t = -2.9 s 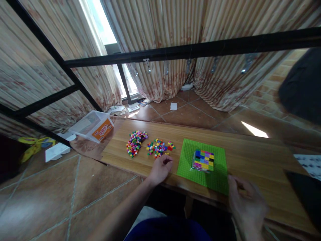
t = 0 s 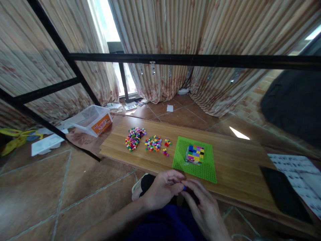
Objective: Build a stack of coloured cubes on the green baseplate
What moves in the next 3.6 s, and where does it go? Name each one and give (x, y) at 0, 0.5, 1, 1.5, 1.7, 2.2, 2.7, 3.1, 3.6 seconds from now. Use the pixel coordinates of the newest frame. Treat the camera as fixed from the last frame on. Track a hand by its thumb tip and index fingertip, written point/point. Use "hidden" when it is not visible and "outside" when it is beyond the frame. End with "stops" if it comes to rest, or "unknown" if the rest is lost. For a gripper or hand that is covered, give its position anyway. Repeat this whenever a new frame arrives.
blue cube: (185, 188) (182, 194) (182, 192) (195, 183) (187, 186) (191, 167) (194, 153) (194, 153) hidden
purple cube: hidden hidden hidden (175, 187) (181, 191) hidden hidden hidden hidden
left hand: (187, 187)/(186, 181) (187, 192)/(183, 191) (186, 191)/(183, 192) (180, 182)/(181, 185) (188, 184)/(186, 193) (197, 177)/(190, 182) (186, 151)/(186, 155) (189, 150)/(190, 152) (195, 152)/(190, 151)
right hand: (184, 193)/(180, 184) (183, 198)/(178, 194) (184, 196)/(177, 194) (196, 187)/(194, 182) (188, 191)/(185, 185) (195, 184)/(191, 177) (196, 155)/(196, 152) stops

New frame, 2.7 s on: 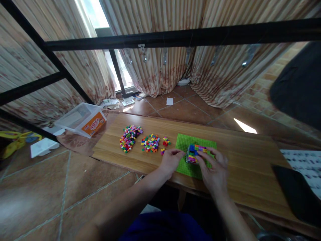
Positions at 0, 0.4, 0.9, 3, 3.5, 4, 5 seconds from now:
magenta cube: hidden hidden hidden hidden (176, 191) (181, 191) (185, 192)
purple cube: hidden hidden hidden (174, 209) (176, 200) (180, 203) (156, 180)
left hand: (186, 152)/(186, 157) (190, 150)/(191, 153) (197, 153)/(191, 151) (182, 196)/(184, 205) (176, 180)/(186, 192) (178, 177)/(194, 197) (185, 194)/(182, 203)

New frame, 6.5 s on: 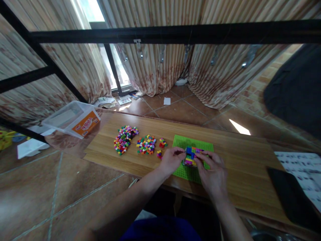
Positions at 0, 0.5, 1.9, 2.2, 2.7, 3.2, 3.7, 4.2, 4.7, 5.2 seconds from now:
purple cube: hidden hidden (172, 168) (178, 174) (188, 169) (198, 165) (194, 157) (195, 158) (195, 156) hidden
left hand: (187, 155)/(188, 153) (185, 157)/(186, 157) (176, 154)/(180, 159) (173, 154)/(186, 162) (183, 161)/(194, 169) (186, 168)/(186, 166) (184, 167)/(184, 166) (184, 168)/(185, 167) (193, 155)/(188, 148) (194, 155)/(188, 146)
right hand: (197, 158)/(195, 155) (201, 156)/(205, 152) (211, 158)/(210, 152) (191, 179)/(188, 173) (184, 183)/(182, 178) (201, 168)/(198, 165) (195, 161)/(193, 157) (198, 162)/(196, 159) (198, 161)/(196, 156) (200, 162)/(198, 157)

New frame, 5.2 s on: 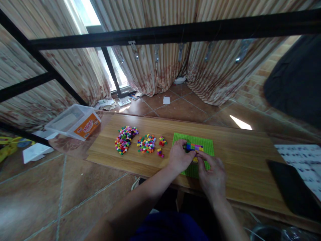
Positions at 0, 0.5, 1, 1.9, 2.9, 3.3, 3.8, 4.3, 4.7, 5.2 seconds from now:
magenta cube: (162, 156) (162, 156) (162, 156) (162, 156) (162, 156) (164, 162) (200, 167) (200, 153) (196, 151) (197, 151)
left hand: (194, 151)/(187, 143) (193, 148)/(186, 143) (193, 153)/(187, 144) (193, 151)/(184, 142) (150, 162)/(153, 161) (150, 162)/(153, 161) stops
right hand: (199, 158)/(197, 153) (205, 160)/(203, 156) (199, 158)/(197, 153) (206, 159)/(205, 154) (162, 157)/(161, 156) (164, 163)/(163, 163) (201, 168)/(200, 165) (202, 155)/(199, 153) (198, 154)/(193, 152) (198, 154)/(196, 152)

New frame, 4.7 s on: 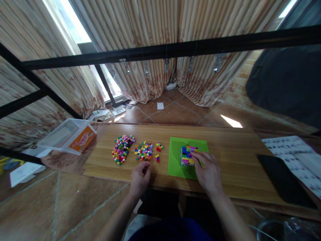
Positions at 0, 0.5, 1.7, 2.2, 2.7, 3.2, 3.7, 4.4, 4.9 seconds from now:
magenta cube: (157, 160) (157, 160) (157, 160) (157, 160) (157, 160) (158, 162) (171, 170) (193, 156) (193, 156)
left hand: (150, 167)/(151, 165) (149, 167)/(152, 166) (150, 168)/(152, 167) (150, 168)/(152, 167) (146, 166)/(150, 166) (145, 164)/(147, 165) stops
right hand: (193, 156)/(190, 154) (193, 156)/(192, 154) (194, 160)/(190, 156) (204, 162)/(201, 158) (165, 183)/(161, 179) (158, 162)/(159, 163) (172, 173)/(170, 171) (195, 157)/(193, 157) (194, 158)/(193, 157)

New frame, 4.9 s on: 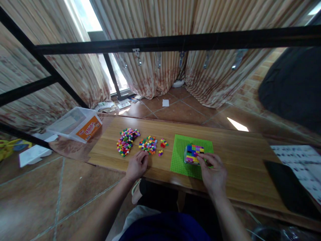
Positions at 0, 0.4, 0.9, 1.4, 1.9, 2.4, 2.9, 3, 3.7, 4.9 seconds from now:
left hand: (147, 157)/(149, 157) (147, 157)/(150, 157) (147, 157)/(150, 157) (147, 157)/(150, 157) (147, 157)/(149, 157) (147, 157)/(150, 158) (147, 157)/(150, 158) (147, 157)/(150, 158) (160, 146)/(163, 144) (193, 185)/(189, 179)
right hand: (199, 157)/(198, 156) (199, 158)/(197, 157) (198, 157)/(196, 157) (206, 160)/(203, 158) (200, 162)/(196, 156) (201, 162)/(197, 156) (180, 180)/(176, 175) (179, 180)/(175, 175) (179, 179)/(176, 175) (191, 187)/(186, 186)

